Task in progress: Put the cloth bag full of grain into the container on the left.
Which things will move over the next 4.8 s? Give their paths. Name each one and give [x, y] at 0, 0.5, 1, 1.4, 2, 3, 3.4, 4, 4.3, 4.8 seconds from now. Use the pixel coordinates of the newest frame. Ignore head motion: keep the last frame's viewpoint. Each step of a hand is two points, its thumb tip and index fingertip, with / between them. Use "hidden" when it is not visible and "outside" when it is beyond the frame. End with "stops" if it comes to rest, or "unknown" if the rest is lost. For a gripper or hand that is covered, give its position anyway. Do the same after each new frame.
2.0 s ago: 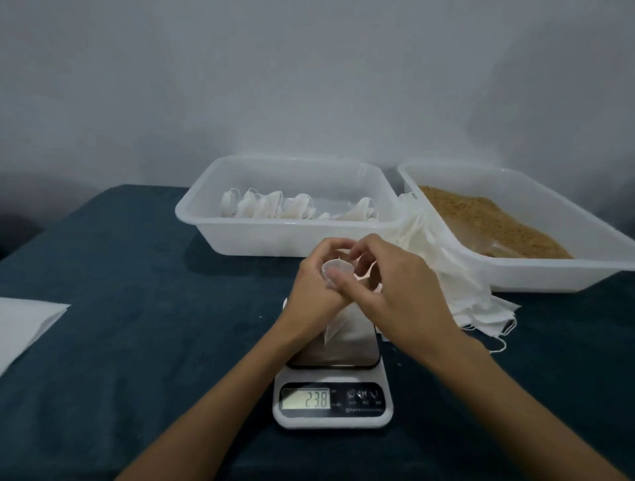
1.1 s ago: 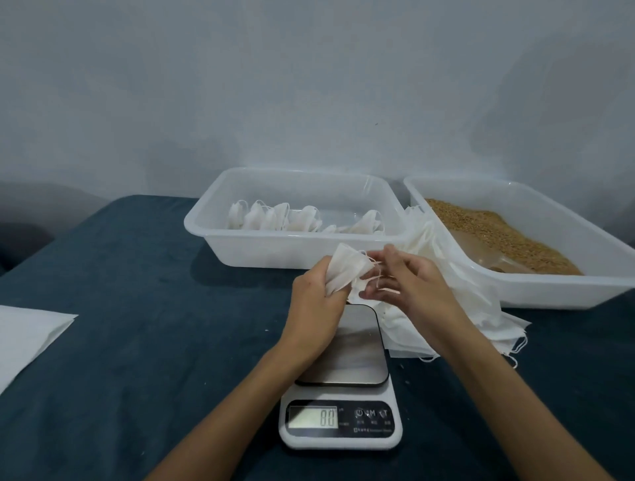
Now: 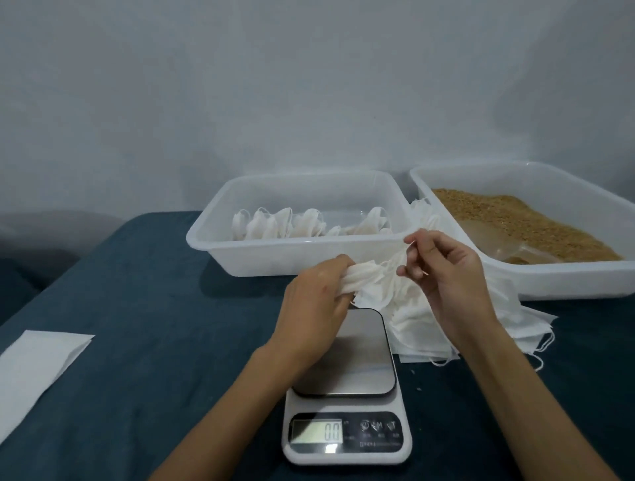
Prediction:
white cloth drawstring bag: [351, 281] [344, 269] [351, 228] [364, 250] [333, 184] [333, 224] stops
white cloth drawstring bag: hidden hidden hidden hidden hidden [385, 274] [366, 266] [357, 273] [350, 278] [349, 278]
left hand: [347, 285]/[351, 277] [342, 274]/[347, 276] [363, 233]/[355, 245] [378, 258]/[369, 265] [336, 185]/[326, 195] [381, 270]/[379, 277] [369, 281]/[364, 289] [369, 288]/[347, 287] [356, 295]/[340, 295] [363, 286]/[346, 294]
right hand: [418, 232]/[400, 240] [442, 232]/[438, 241] [440, 226]/[424, 225] [392, 253]/[386, 262] [379, 262]/[369, 275] [448, 229]/[432, 261] [380, 252]/[370, 272] [375, 266]/[377, 260] [368, 269]/[360, 277] [358, 283]/[364, 284]

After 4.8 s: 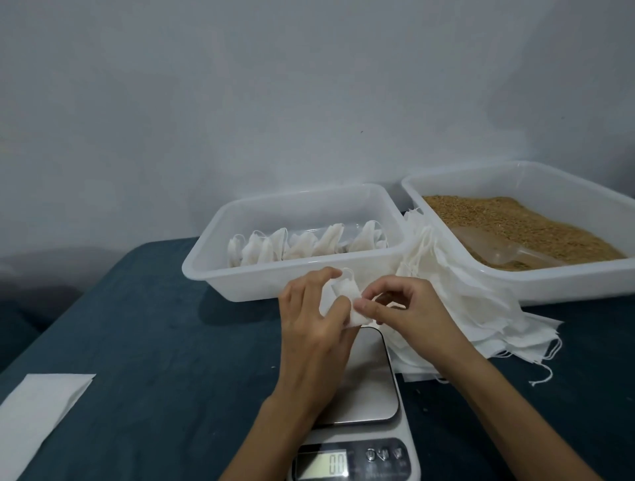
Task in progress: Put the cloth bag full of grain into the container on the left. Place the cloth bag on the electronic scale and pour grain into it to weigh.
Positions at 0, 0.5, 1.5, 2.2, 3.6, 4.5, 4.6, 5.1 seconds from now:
white cloth drawstring bag: [343, 300] [355, 299] [354, 317] [352, 316] [345, 319] stops
clear plastic scoop: [493, 248] [493, 248] [493, 248] [494, 244] [503, 247] [489, 216] [470, 220] [406, 272]
left hand: [358, 306]/[341, 315] [354, 322]/[342, 305] [373, 326]/[363, 302] [394, 331]/[371, 294] [382, 323]/[369, 306] [377, 322]/[363, 296] stops
right hand: [353, 303]/[359, 304] [376, 274]/[375, 287] [374, 262]/[346, 321] [493, 234]/[506, 225] [537, 246]/[530, 239] [528, 228]/[523, 221] [507, 231]/[498, 225] [452, 263]/[428, 252]

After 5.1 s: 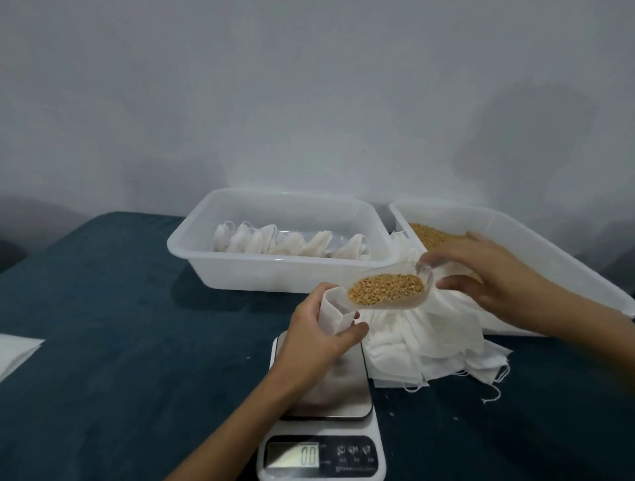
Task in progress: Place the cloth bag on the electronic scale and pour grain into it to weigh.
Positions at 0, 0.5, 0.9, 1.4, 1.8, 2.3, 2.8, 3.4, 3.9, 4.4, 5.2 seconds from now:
white cloth drawstring bag: [335, 315] [334, 320] [333, 320] [332, 321] [333, 320] [332, 320] [332, 321] [331, 322] [332, 323] [333, 324] [331, 335]
clear plastic scoop: [391, 287] [384, 285] [383, 286] [382, 286] [383, 286] [379, 286] [378, 288] [376, 288] [377, 287] [381, 284] [470, 276]
left hand: [367, 325]/[353, 301] [369, 325]/[355, 299] [368, 324]/[354, 298] [368, 325]/[354, 292] [366, 325]/[353, 290] [369, 331]/[351, 288] stops
right hand: [438, 284]/[420, 270] [441, 274]/[419, 257] [439, 273]/[416, 257] [440, 270]/[417, 253] [441, 268]/[417, 252] [435, 268]/[413, 254] [434, 271]/[410, 256] [433, 272]/[410, 255] [432, 272]/[410, 256] [432, 280]/[414, 265] [487, 283]/[499, 286]

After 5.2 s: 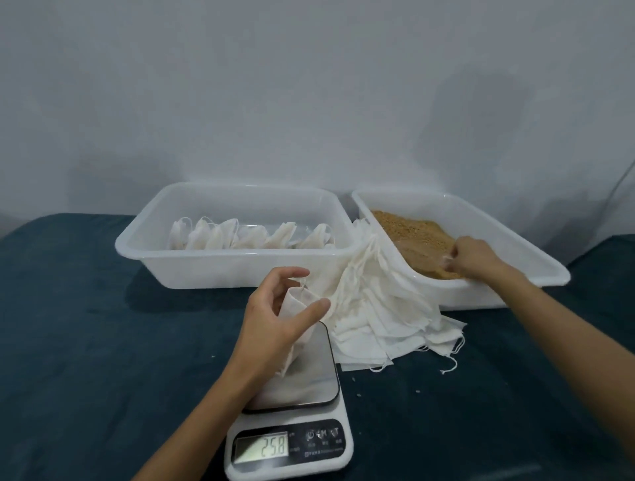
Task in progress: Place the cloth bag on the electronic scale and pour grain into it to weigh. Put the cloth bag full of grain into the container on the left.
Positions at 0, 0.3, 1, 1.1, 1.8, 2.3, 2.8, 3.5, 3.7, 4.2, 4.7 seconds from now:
white cloth drawstring bag: [296, 325] [298, 323] [287, 323] [286, 321] [303, 314] [311, 320] [312, 270] [246, 247] [233, 243] stops
white cloth drawstring bag: hidden hidden hidden hidden hidden hidden hidden hidden hidden [361, 269] [326, 258]
left hand: [326, 304]/[311, 275] [309, 286]/[312, 277] [293, 279]/[295, 275] [291, 277]/[291, 272] [255, 267]/[257, 254] [249, 265]/[257, 254] [289, 233]/[282, 252] [289, 205]/[282, 204] [344, 266]/[330, 272] [362, 248]/[357, 256] [302, 248]/[309, 254]
right hand: [444, 263]/[454, 265] [441, 270]/[451, 264] [267, 333]/[274, 296] [272, 323]/[272, 296] [286, 310]/[264, 322] [291, 302]/[309, 328] [345, 256]/[290, 298] [395, 247]/[396, 272] [418, 251]/[423, 274] [419, 253]/[424, 278] [397, 239]/[390, 270]

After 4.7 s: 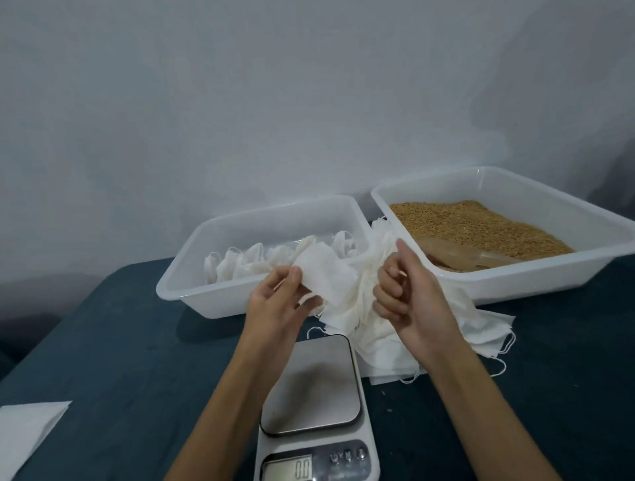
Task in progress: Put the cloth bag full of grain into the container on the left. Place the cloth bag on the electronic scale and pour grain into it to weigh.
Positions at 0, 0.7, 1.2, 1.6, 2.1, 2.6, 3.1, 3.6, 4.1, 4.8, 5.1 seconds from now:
white cloth drawstring bag: [326, 274] [304, 321] [330, 310] [320, 310] [311, 321] [312, 317] [318, 305] [315, 310] [329, 302] [336, 323] [326, 329]
left hand: [300, 268]/[309, 273] [276, 294]/[284, 305] [306, 302]/[295, 300] [325, 312]/[322, 313] [317, 309]/[306, 305] [315, 306]/[303, 297] [308, 301]/[308, 286] [303, 304]/[309, 300] [301, 308]/[304, 299] [344, 342]/[341, 304] [349, 342]/[339, 301]
right hand: [397, 241]/[395, 275] [323, 318]/[314, 305] [339, 297]/[359, 297] [327, 307]/[334, 300] [310, 321]/[323, 309] [323, 299]/[316, 308] [344, 280]/[328, 293] [334, 285]/[333, 289] [345, 277]/[354, 307] [352, 284]/[339, 310] [363, 289]/[326, 311]

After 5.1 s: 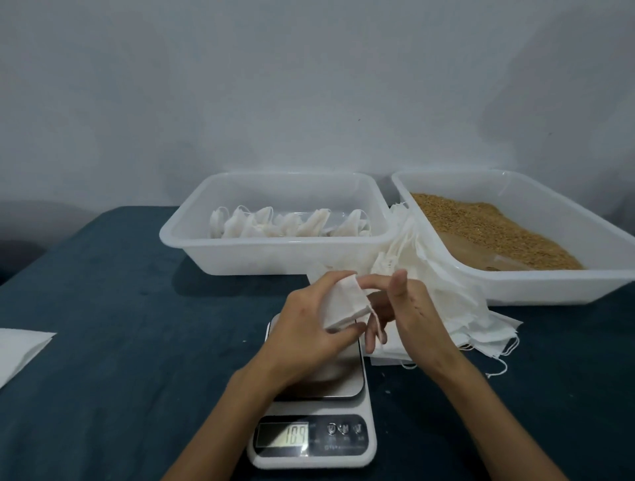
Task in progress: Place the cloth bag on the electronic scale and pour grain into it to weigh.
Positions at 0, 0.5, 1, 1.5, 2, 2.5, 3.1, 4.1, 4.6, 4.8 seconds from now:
white cloth drawstring bag: [342, 303] [314, 288] [311, 285] [312, 286] [311, 284] [307, 283] [321, 292] [332, 308] [330, 306] [327, 304]
clear plastic scoop: [475, 254] [474, 251] [477, 240] [505, 256] [497, 244] [494, 233] [430, 227] [393, 261] [385, 259] [379, 257]
left hand: [361, 320]/[357, 277] [347, 294]/[333, 272] [342, 294]/[333, 273] [340, 294]/[332, 275] [339, 291]/[331, 272] [337, 290]/[328, 271] [351, 299]/[342, 276] [366, 302]/[366, 281] [360, 301]/[359, 279] [358, 300]/[355, 278]
right hand: [398, 267]/[343, 284] [484, 253]/[497, 234] [511, 245]/[513, 243] [544, 245]/[523, 246] [543, 248]/[532, 237] [530, 253]/[526, 243] [473, 243]/[454, 227] [450, 245]/[420, 227] [447, 239]/[412, 224] [439, 234]/[404, 220]

